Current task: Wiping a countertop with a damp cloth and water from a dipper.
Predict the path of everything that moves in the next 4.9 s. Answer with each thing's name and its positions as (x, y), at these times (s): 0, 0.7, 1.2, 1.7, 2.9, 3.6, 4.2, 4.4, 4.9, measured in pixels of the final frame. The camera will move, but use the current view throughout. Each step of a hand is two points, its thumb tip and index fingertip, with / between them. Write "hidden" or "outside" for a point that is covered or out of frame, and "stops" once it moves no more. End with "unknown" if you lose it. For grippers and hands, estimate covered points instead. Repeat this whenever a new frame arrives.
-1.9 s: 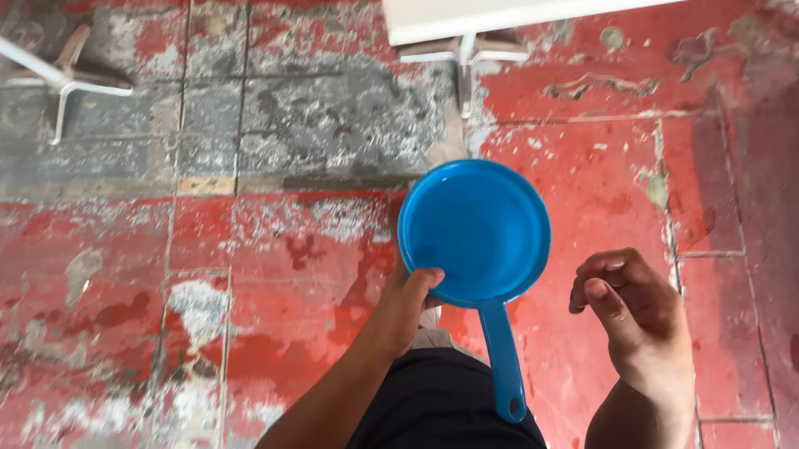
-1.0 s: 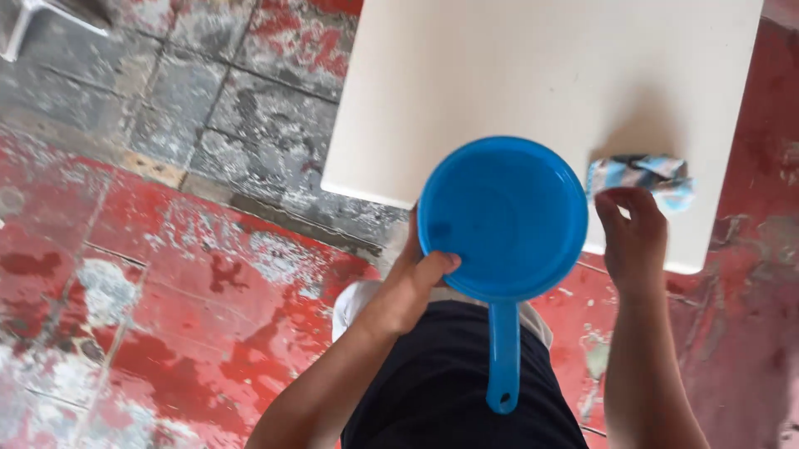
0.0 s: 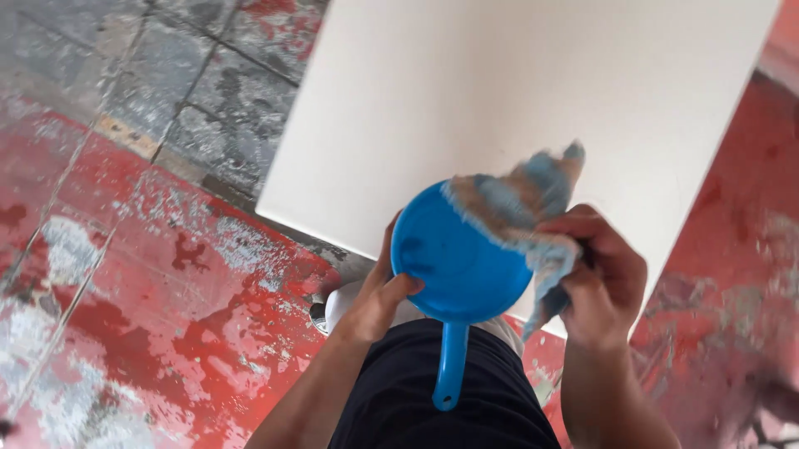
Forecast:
blue plastic water dipper: (459, 257) (18, 329) outside outside outside outside outside outside outside
blue and white striped cloth: (531, 218) outside outside outside outside outside outside outside outside
left hand: (417, 288)/(410, 206) outside outside outside outside outside outside outside outside
right hand: (568, 266)/(556, 233) (2, 203)/(23, 200) outside outside outside outside outside outside outside

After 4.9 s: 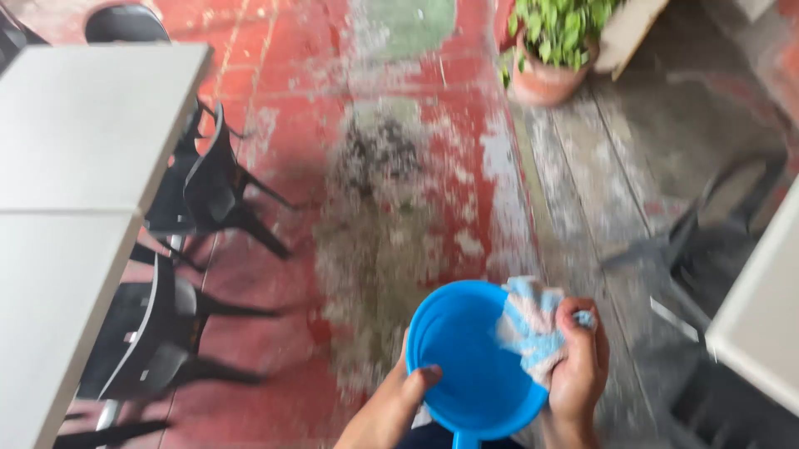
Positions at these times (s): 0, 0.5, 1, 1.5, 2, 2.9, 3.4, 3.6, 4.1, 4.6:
blue plastic water dipper: (477, 362) (436, 101) outside outside outside outside outside outside outside outside
blue and white striped cloth: (534, 327) (477, 110) (448, 5) outside outside outside outside outside outside outside
left hand: (436, 366)/(436, 320) (408, 109)/(412, 112) outside/(400, 0) outside outside outside outside outside outside outside
right hand: (570, 322)/(561, 317) (494, 78)/(490, 78) outside outside outside outside outside outside outside outside

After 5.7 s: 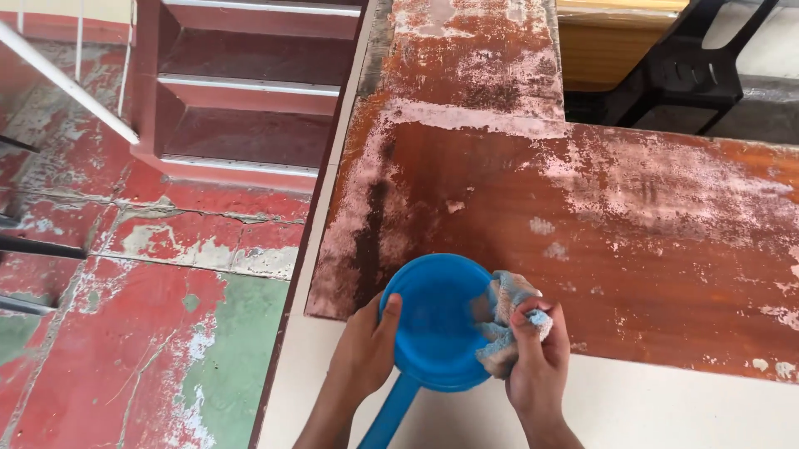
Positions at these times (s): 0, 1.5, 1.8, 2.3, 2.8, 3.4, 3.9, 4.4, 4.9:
blue plastic water dipper: (441, 324) (477, 272) (477, 272) (479, 285) outside outside outside outside outside
blue and white striped cloth: (509, 322) (518, 385) (568, 304) (565, 311) stops
left hand: (395, 291)/(405, 292) outside/(533, 407) (426, 372)/(397, 326) (458, 347)/(465, 361) outside outside outside outside outside
right hand: (524, 313)/(525, 312) (530, 399)/(510, 373) (557, 338)/(607, 298) (506, 404)/(507, 386) outside outside outside outside outside

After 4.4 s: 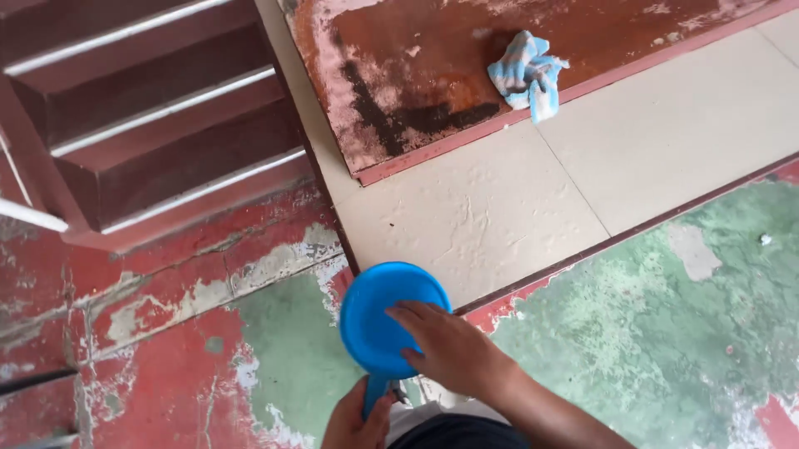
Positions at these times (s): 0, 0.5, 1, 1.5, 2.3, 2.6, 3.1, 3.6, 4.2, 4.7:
blue plastic water dipper: (393, 322) (467, 324) (534, 279) (597, 244) (505, 254) (451, 269) (380, 277) (367, 268) (380, 190) (432, 85)
left hand: (389, 393)/(393, 384) (428, 393)/(434, 386) (507, 346)/(507, 339) (578, 310)/(576, 312) (513, 327)/(510, 322) (460, 336)/(461, 327) (369, 342)/(372, 335) (353, 340)/(360, 330) (375, 264)/(379, 265) (445, 151)/(442, 163)
right hand: (405, 347)/(397, 309) (528, 277)/(578, 232) (535, 286)/(544, 271) (629, 233)/(634, 200) (520, 247)/(512, 214) (443, 244)/(448, 237) (361, 248)/(367, 234) (368, 263)/(369, 240) (461, 164)/(462, 154) (505, 102)/(511, 82)

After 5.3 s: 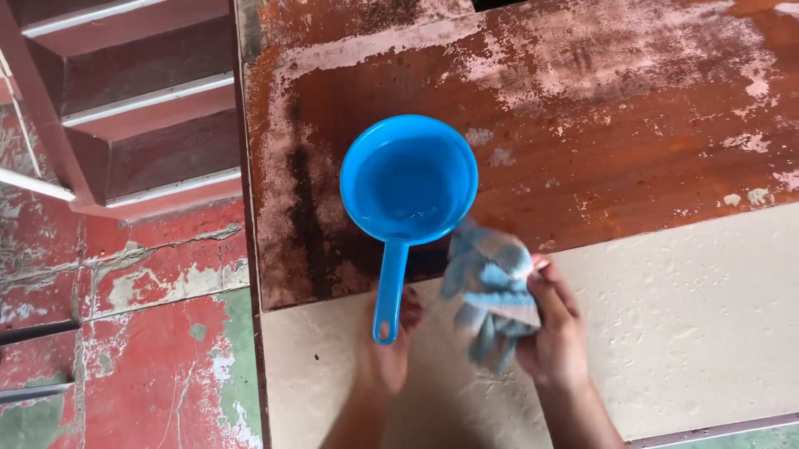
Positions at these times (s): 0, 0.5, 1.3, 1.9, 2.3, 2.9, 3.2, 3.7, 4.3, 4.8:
blue and white striped cloth: (493, 293) (487, 381) (515, 398) (510, 419) (511, 412) (533, 415) (517, 429) (443, 427) (315, 435) (274, 318)
left hand: (380, 300)/(408, 290) (468, 385)/(457, 345) (455, 388)/(455, 350) (447, 405)/(449, 392) (441, 426)/(450, 397) outside/(529, 416) (494, 427)/(494, 399) outside/(435, 434) (250, 431)/(258, 404) (228, 418)/(234, 387)
right hand: (535, 269)/(529, 256) (531, 382)/(519, 347) (607, 404)/(596, 377) (625, 423)/(636, 399) (606, 436)/(613, 410) outside/(552, 406) (574, 437)/(562, 377) (429, 421)/(426, 380) outside/(280, 438) (251, 338)/(265, 298)

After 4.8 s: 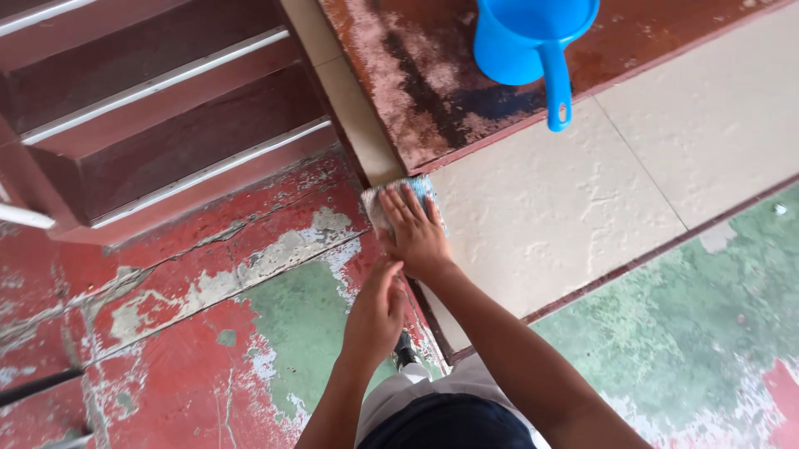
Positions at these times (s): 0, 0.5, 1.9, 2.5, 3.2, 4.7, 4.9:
blue and white striped cloth: (401, 205) (447, 265) (505, 265) (546, 285) (532, 231) (589, 213) (603, 238)
left hand: (400, 287)/(397, 259) (437, 291)/(406, 253) (460, 252)/(426, 237) (508, 240)/(485, 221) (514, 221)/(481, 195) (505, 213)/(479, 193) (507, 212)/(482, 192)
right hand: (381, 230)/(390, 186) (432, 295)/(429, 257) (506, 295)/(492, 265) (541, 319)/(529, 283) (524, 259)/(519, 228) (567, 243)/(562, 206) (591, 267)/(588, 226)

